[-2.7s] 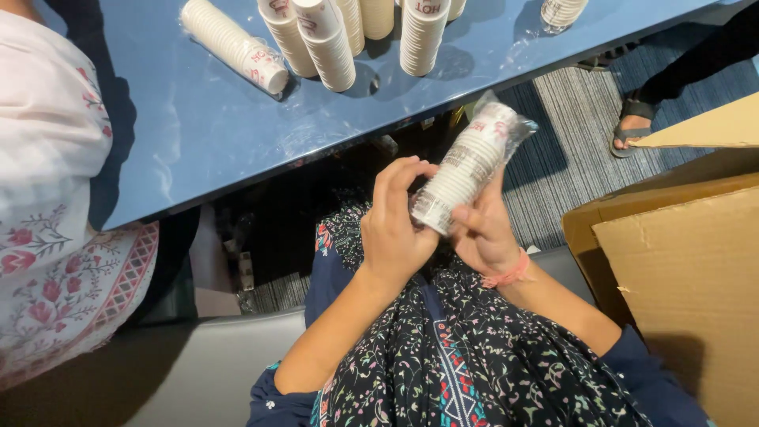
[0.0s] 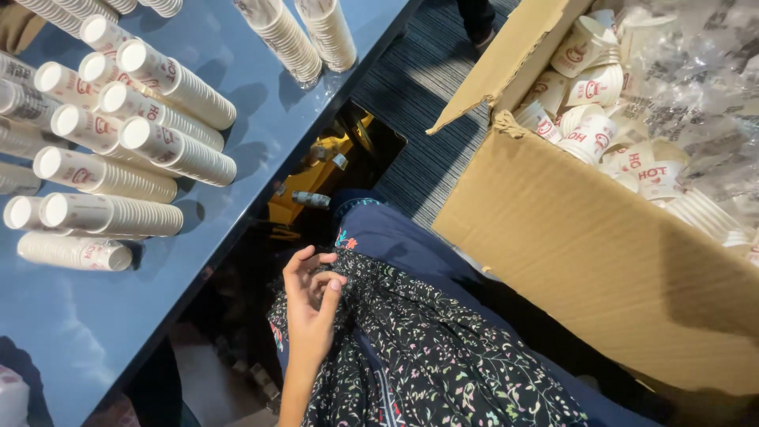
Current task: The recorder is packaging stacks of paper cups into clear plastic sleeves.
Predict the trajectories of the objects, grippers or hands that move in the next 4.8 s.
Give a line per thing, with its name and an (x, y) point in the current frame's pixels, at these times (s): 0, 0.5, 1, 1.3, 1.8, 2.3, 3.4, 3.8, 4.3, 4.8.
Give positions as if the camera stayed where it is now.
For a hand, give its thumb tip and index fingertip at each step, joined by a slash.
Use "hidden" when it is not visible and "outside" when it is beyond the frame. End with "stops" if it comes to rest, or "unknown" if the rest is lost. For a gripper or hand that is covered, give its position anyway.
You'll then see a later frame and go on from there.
clear plastic sleeve: hidden hidden (417, 254) (335, 242) (310, 253) (316, 264) (316, 233) (320, 250) (287, 270) (259, 276)
left hand: (336, 281)/(308, 249) (349, 284)/(341, 259) (389, 361)/(346, 244) (370, 315)/(357, 255) (288, 296)/(293, 286) (287, 298)/(283, 294) (291, 301)/(299, 289) (273, 300)/(274, 287) (319, 270)/(259, 250) (281, 286)/(235, 279)

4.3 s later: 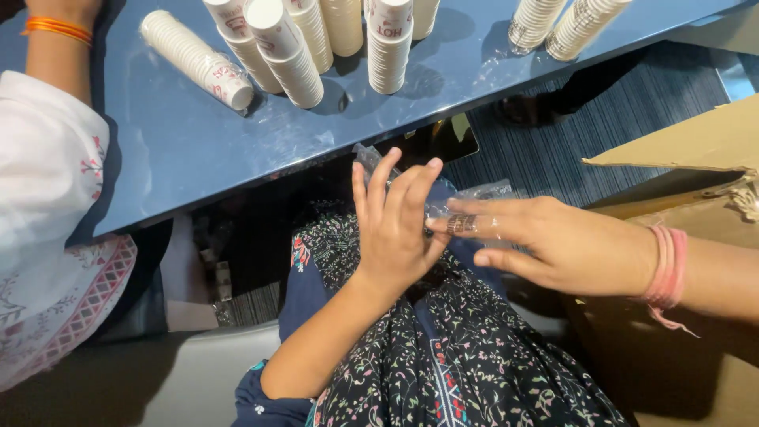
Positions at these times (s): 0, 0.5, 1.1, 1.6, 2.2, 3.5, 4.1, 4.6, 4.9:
clear plastic sleeve: (439, 199) (375, 189) (323, 196) (257, 212) (69, 357) (405, 224) (416, 210) (404, 217) (417, 229)
stack of white paper cups: (389, 43) (389, 43) (387, 77) (386, 81) (396, 67) (500, 158) (479, 175) (429, 201) (436, 213)
left hand: (451, 218)/(432, 164) (387, 211)/(353, 177) (344, 209)/(314, 189) (286, 218)/(250, 200) (123, 326)/(59, 338) (403, 246)/(372, 204) (416, 238)/(391, 184) (429, 229)/(402, 182) (448, 245)/(423, 205)
right hand: (483, 259)/(450, 226) (444, 98)/outside (397, 111)/(388, 59) (376, 99)/(367, 75) (393, 88)/(386, 64) (517, 181)/(487, 132) (486, 193)/(433, 161) (462, 248)/(394, 237) (464, 266)/(396, 276)

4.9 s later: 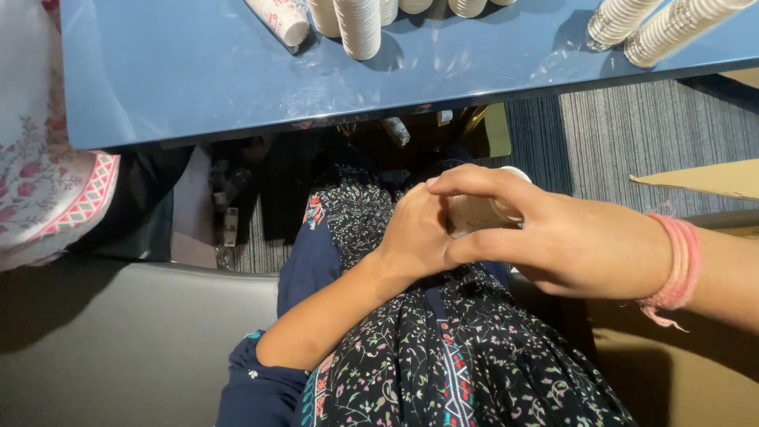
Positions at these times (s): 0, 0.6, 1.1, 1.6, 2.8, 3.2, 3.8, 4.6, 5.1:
clear plastic sleeve: (468, 213) (474, 232) (454, 191) (420, 149) (437, 163) (435, 169) (424, 178) (441, 190) (445, 173)
stack of white paper cups: (486, 202) (486, 233) (486, 200) (437, 178) (447, 196) (445, 202) (440, 215) (456, 223) (454, 198)
left hand: (488, 237)/(475, 191) (500, 273)/(466, 158) (487, 243)/(408, 133) (409, 153)/(443, 144) (422, 175)/(470, 182) (416, 182)/(460, 186) (409, 200)/(458, 200) (429, 211)/(474, 211) (430, 187)/(477, 186)
right hand: (518, 257)/(453, 253) (496, 228)/(478, 197) (519, 204)/(491, 178) (479, 232)/(473, 182) (495, 250)/(468, 202) (489, 237)/(476, 210) (487, 249)/(444, 201) (498, 245)/(474, 224) (504, 235)/(491, 220)

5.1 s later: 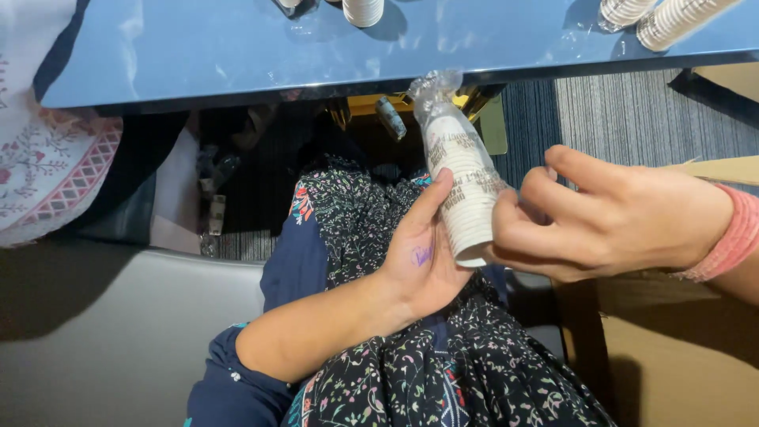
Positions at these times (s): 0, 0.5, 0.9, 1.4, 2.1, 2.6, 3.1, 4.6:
clear plastic sleeve: (460, 164) (486, 121) (485, 173) (480, 181) (513, 185) (514, 187) (512, 145) (504, 262)
stack of white paper cups: (467, 190) (485, 142) (492, 185) (490, 193) (510, 195) (511, 193) (514, 164) (504, 265)
left hand: (442, 178)/(490, 179) (434, 206)/(433, 147) (470, 231)/(453, 192) (462, 218)/(455, 207) (490, 188)/(490, 182) (497, 184)/(501, 179) (437, 147)/(437, 131) (448, 147)/(515, 156)
right hand: (519, 232)/(507, 215) (540, 218)/(554, 187) (565, 233)/(520, 199) (559, 231)/(510, 195) (551, 232)/(493, 207) (536, 225)/(509, 212) (541, 179)/(496, 131) (526, 249)/(458, 186)

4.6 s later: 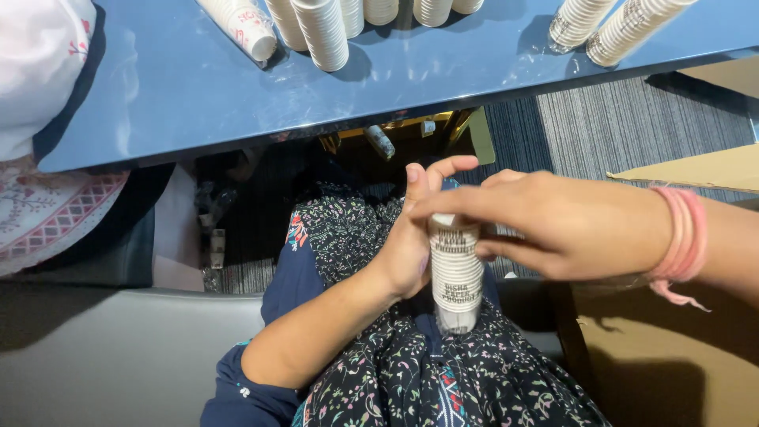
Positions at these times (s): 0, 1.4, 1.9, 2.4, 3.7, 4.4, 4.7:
clear plastic sleeve: (457, 267) (559, 3) (562, 17) stops
stack of white paper cups: (457, 270) (559, 3) (562, 17) stops
clear plastic sleeve: hidden hidden hidden (717, 239) (547, 190) (508, 212) (517, 231)
left hand: (409, 166)/(476, 167) (528, 73)/outside (515, 69)/outside (562, 184)/(555, 92) (494, 230)/(462, 223) (492, 228)/(462, 167) (508, 243)/(490, 186)
right hand: (490, 254)/(419, 201) outside unknown

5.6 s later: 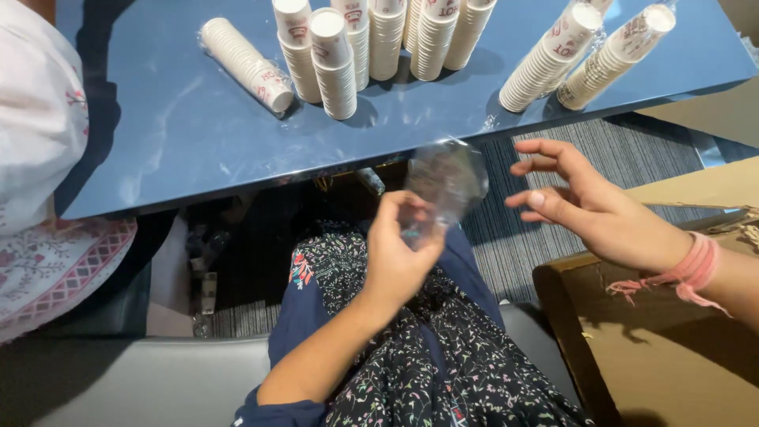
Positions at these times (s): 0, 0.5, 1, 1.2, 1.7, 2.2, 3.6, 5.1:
clear plastic sleeve: (441, 190) (283, 223) (268, 230) (271, 222) (307, 230) (326, 238) (344, 281) (340, 284)
stack of white paper cups: (333, 65) (333, 65) (356, 57) (356, 105) (380, 165) (403, 167) (375, 224) (375, 249)
left hand: (441, 230)/(420, 203) (307, 244)/(267, 228) (297, 266)/(258, 237) (301, 261)/(262, 227) (324, 268)/(289, 227) (337, 275)/(302, 229) (331, 253)/(341, 215) (351, 231)/(357, 228)
right hand: (534, 202)/(517, 154) (329, 126)/(360, 63) (336, 102)/(361, 66) (351, 130)/(363, 90) (405, 156)/(391, 127) (418, 158)/(417, 137) (405, 216)/(376, 198) (426, 244)/(452, 228)

